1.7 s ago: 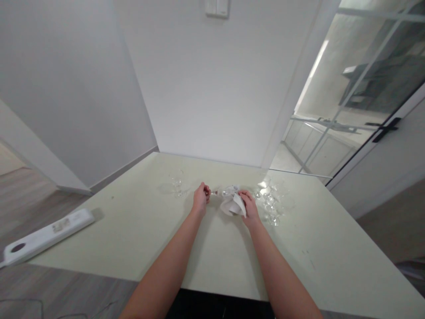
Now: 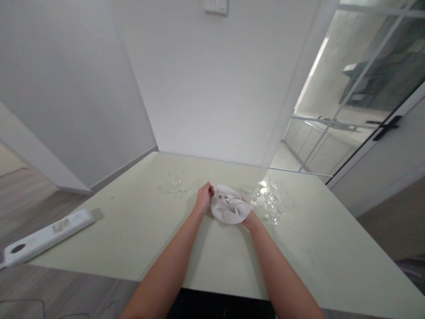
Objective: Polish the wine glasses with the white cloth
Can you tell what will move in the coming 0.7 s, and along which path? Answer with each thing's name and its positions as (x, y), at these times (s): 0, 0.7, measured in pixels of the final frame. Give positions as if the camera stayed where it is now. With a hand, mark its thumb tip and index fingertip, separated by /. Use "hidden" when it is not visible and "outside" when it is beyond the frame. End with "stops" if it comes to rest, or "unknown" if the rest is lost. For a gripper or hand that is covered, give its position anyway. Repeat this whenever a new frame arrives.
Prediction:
right hand: (230, 202)/(228, 194) (231, 201)/(233, 205)

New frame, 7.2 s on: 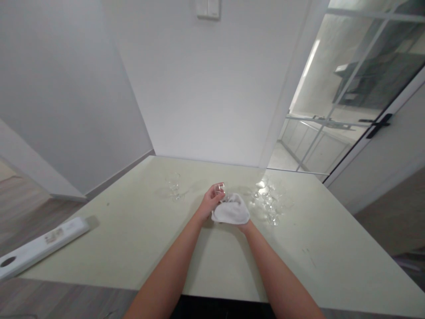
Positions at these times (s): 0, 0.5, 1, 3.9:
left hand: (224, 193)/(222, 184) (224, 193)/(223, 186) (209, 184)/(209, 178) (249, 195)/(243, 186)

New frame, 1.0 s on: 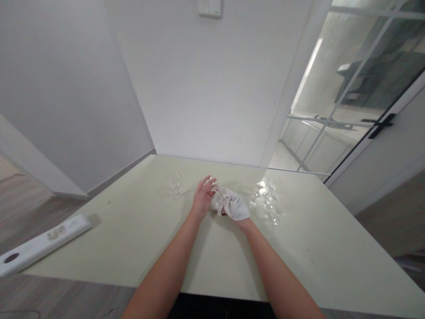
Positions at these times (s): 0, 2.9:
left hand: (210, 183)/(210, 178) (250, 195)/(244, 186)

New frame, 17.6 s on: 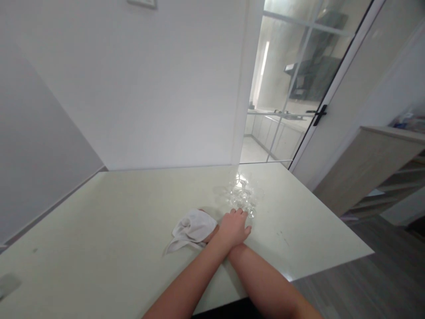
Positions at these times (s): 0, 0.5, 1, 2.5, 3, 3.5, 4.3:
white cloth: hidden (201, 227) (203, 227) hidden (205, 232) (192, 234) (189, 240)
bunch of clear wine glasses: (240, 187) (240, 187) (240, 187) (240, 187) (241, 186) (188, 183) (168, 198)
left hand: (249, 228)/(249, 220) (206, 210)/(206, 206) (206, 208)/(207, 208) (230, 184)/(231, 179) (237, 180)/(240, 178) (184, 176)/(186, 175) (164, 193)/(165, 190)

